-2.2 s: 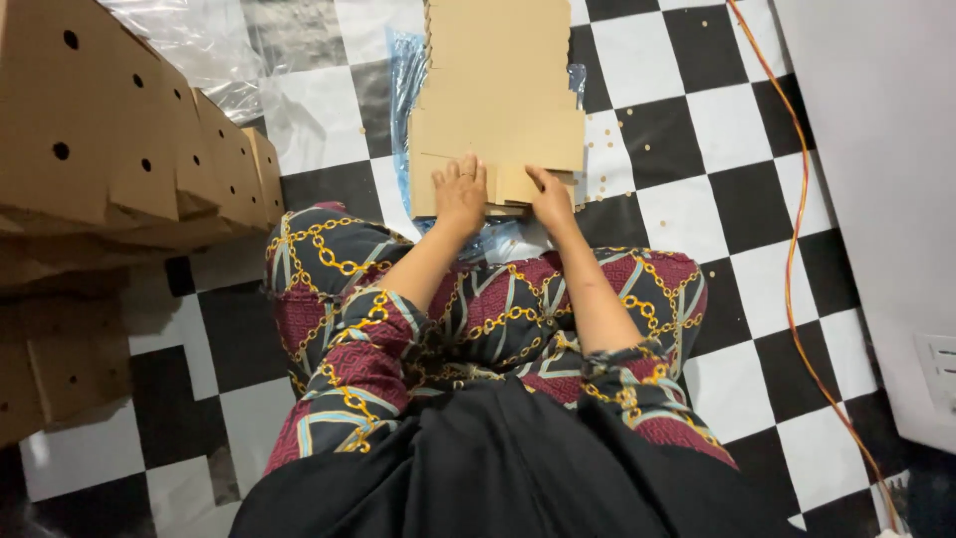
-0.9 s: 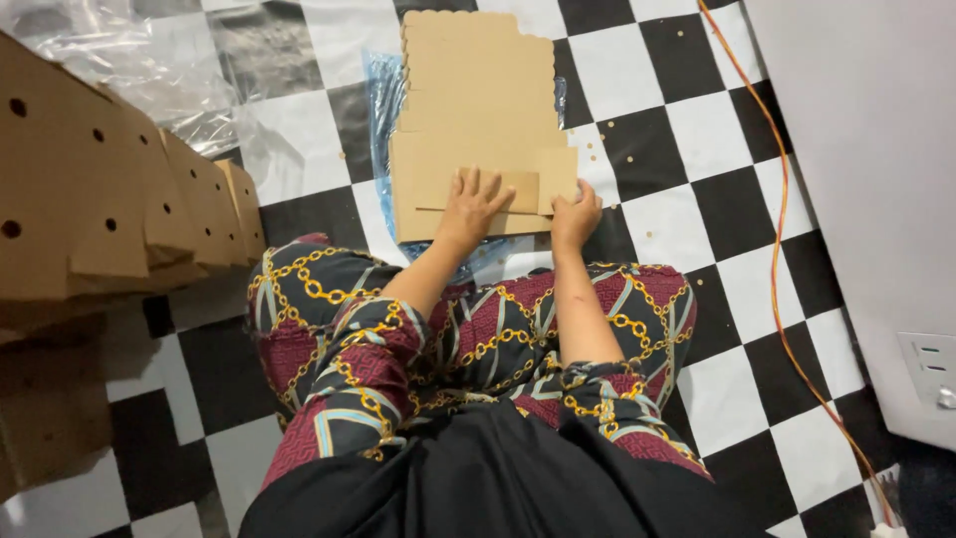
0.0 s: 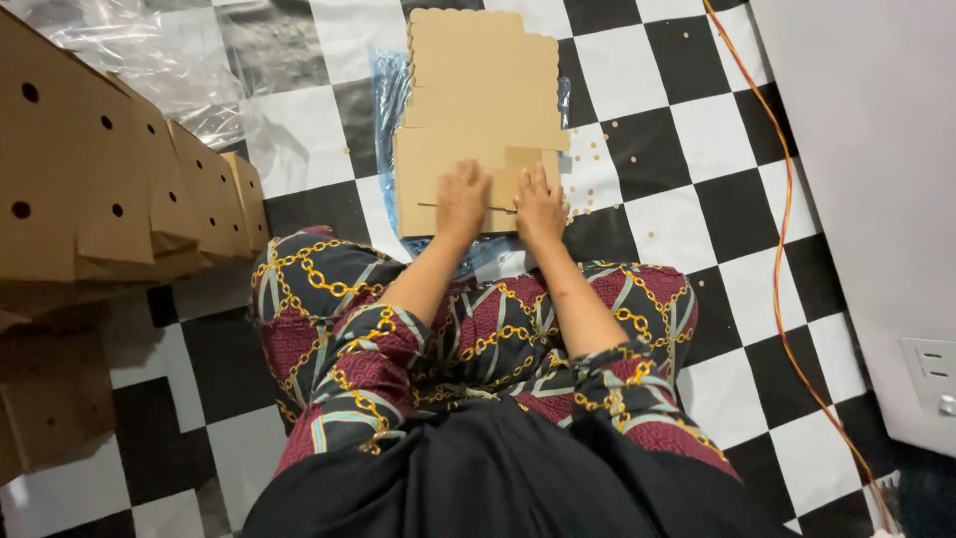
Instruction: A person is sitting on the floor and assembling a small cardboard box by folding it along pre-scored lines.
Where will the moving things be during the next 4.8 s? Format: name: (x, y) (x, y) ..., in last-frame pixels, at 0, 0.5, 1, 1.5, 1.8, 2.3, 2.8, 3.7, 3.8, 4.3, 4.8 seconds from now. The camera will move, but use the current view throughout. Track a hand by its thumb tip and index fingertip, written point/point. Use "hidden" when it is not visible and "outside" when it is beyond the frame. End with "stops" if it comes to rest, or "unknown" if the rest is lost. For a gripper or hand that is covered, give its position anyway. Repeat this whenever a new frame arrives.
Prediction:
brown fold-up cardboard box: (500, 138) (493, 140) (495, 142) (503, 150) (505, 167) (510, 146) (511, 146) (501, 141) (498, 149) (525, 155) (507, 170)
left hand: (481, 189)/(490, 176) (440, 190)/(427, 169) (511, 232)/(475, 174) (479, 213)/(481, 182) (479, 208)/(482, 199) (477, 174)/(462, 149) (516, 188)/(522, 155) (485, 162)/(475, 132) (472, 151)/(459, 122) (489, 161)/(484, 192) (490, 205)/(460, 173)
right hand: (517, 200)/(524, 172) (512, 194)/(524, 167) (510, 195)/(522, 170) (522, 195)/(524, 172) (537, 210)/(523, 186) (529, 185)/(544, 182) (541, 191)/(565, 180) (519, 171)/(521, 174) (520, 177)/(523, 180) (545, 175)/(545, 178) (527, 190)/(530, 194)

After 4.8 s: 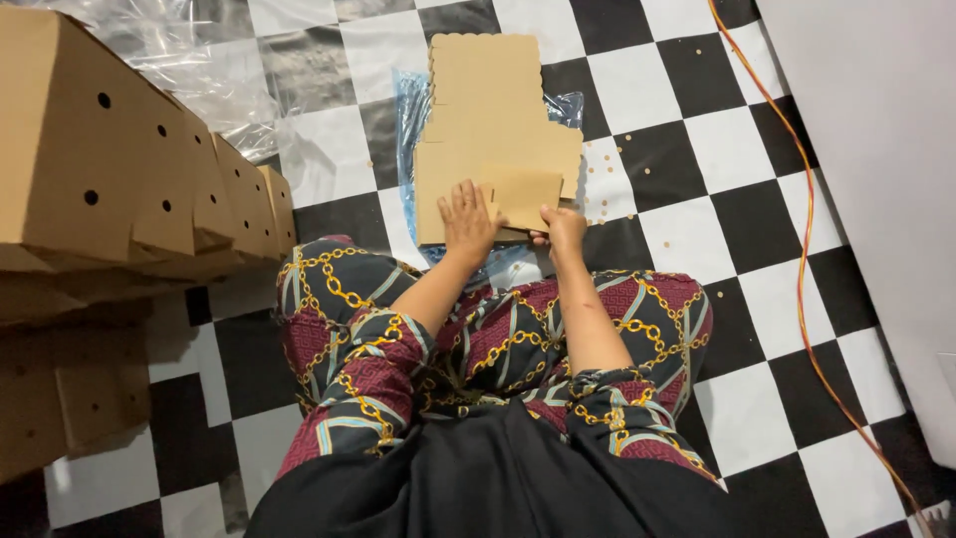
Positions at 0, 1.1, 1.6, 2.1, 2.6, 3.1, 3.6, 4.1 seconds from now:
brown fold-up cardboard box: (523, 187) (532, 190) (523, 229) (525, 227) (524, 226) (517, 222) (507, 223) (508, 227)
left hand: (505, 219)/(476, 189) (513, 215)/(520, 177) (539, 220)/(534, 232) (514, 237)/(531, 188) (510, 237)/(513, 187) (486, 196)/(466, 155) (469, 193)/(458, 183) (462, 196)/(460, 190)
right hand: (543, 206)/(545, 210) (577, 189)/(582, 187) (552, 201)/(565, 182) (535, 190)/(545, 174) (537, 178)/(546, 156) (547, 188)/(556, 197) (530, 206)/(545, 181) (533, 202)/(546, 177)

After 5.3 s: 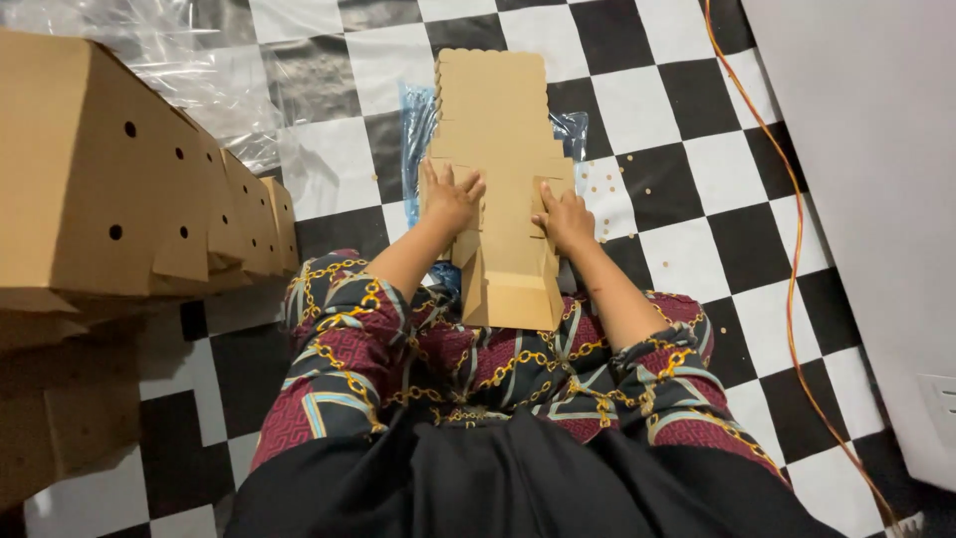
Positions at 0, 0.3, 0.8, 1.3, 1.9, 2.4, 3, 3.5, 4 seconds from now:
left hand: (473, 203)/(482, 182) (478, 201)/(485, 178) (479, 192)/(491, 169) (481, 179)/(485, 176) (487, 187)/(497, 183) (472, 183)/(473, 177) (470, 182)/(469, 179) (465, 155)/(463, 158) (471, 184)/(468, 167)
right hand: (532, 216)/(544, 186) (536, 210)/(543, 185) (533, 191)/(539, 158) (535, 186)/(536, 184) (520, 194)/(510, 181) (557, 187)/(556, 187) (540, 187)/(533, 184) (551, 181)/(542, 176) (534, 197)/(541, 173)

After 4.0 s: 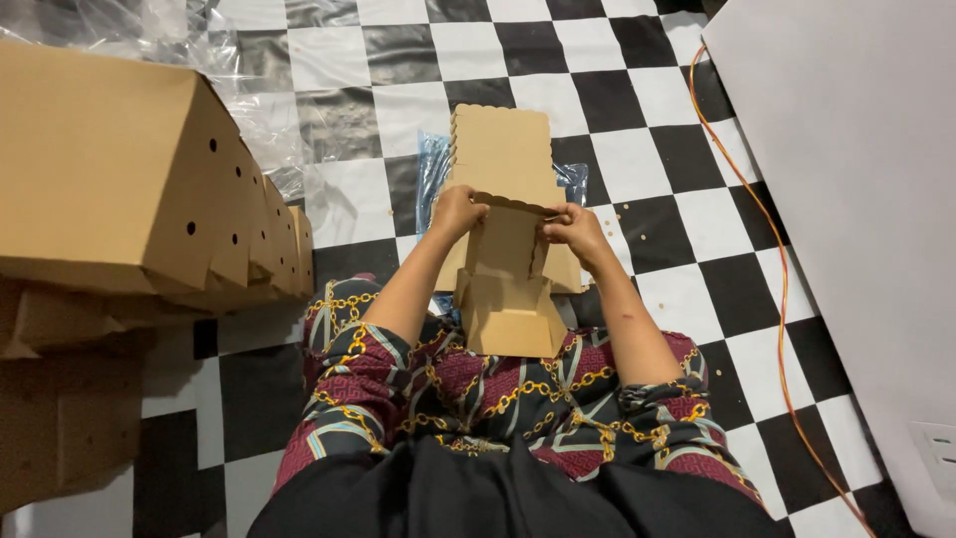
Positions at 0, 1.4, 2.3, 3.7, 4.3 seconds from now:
brown fold-up cardboard box: (509, 272) (506, 208) (510, 206) (480, 227) (469, 233)
left hand: (483, 217)/(480, 202) (452, 215)/(436, 201) (476, 256)/(482, 248) (504, 270)/(497, 264) (517, 267)/(510, 265)
right hand: (542, 229)/(549, 209) (546, 281)/(539, 272) (517, 278)/(520, 275) (542, 264)/(537, 259) (558, 263)/(554, 252)

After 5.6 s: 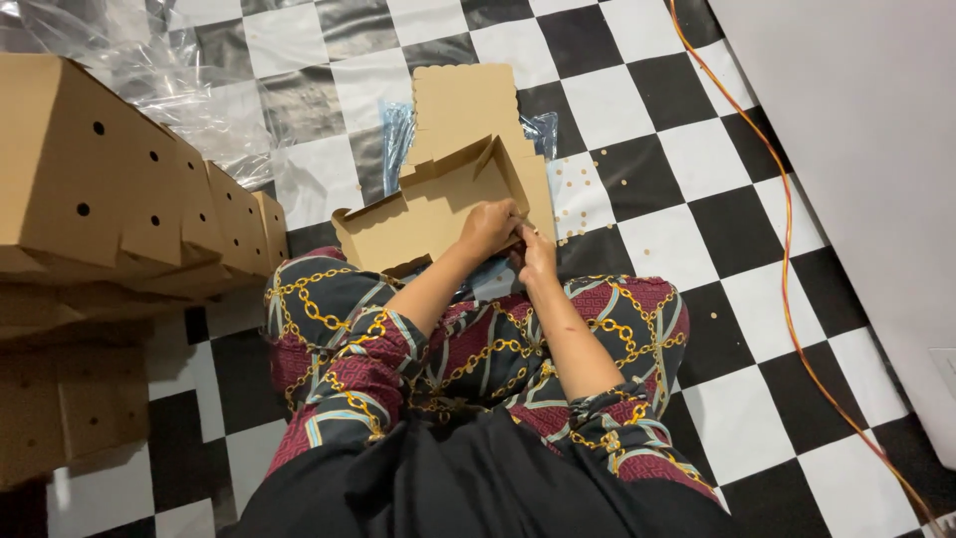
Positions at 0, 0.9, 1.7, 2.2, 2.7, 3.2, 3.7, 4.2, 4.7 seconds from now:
brown fold-up cardboard box: (436, 206) (435, 205) (437, 209) (439, 203) (451, 193) (457, 190) (454, 191) (459, 197) (444, 203)
left hand: (519, 221)/(512, 218) (515, 222)/(516, 221) (515, 229)/(520, 216) (479, 193)/(469, 186) (443, 220)/(440, 216) (475, 224)/(476, 219) (484, 218)/(485, 212) (495, 221)/(498, 215) (489, 219)/(490, 214)
right hand: (515, 219)/(518, 225) (520, 225)/(519, 231) (514, 228)/(520, 229) (515, 222)/(527, 219) (539, 222)/(536, 217) (499, 222)/(505, 219) (495, 227)/(502, 216) (501, 215)/(503, 223) (491, 226)/(497, 225)

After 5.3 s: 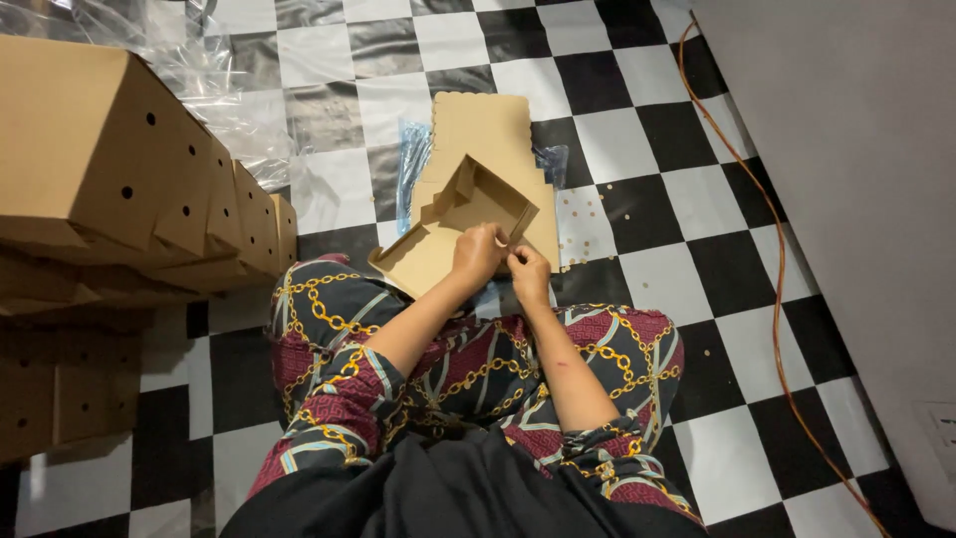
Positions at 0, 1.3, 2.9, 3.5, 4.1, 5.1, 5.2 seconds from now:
brown fold-up cardboard box: (456, 227) (467, 212) (510, 201) (518, 223) (504, 229) (486, 196) (494, 210)
left hand: (506, 250)/(504, 243) (504, 259)/(504, 227) (456, 216)/(446, 208) (473, 249)/(460, 231) (453, 216)/(454, 220) (502, 264)/(503, 256) (502, 270)/(501, 263)
right hand: (507, 256)/(510, 253) (495, 260)/(493, 254) (472, 216)/(470, 222) (477, 233)/(484, 235) (529, 236)/(528, 229) (531, 237)/(549, 232) (538, 227)/(545, 229)

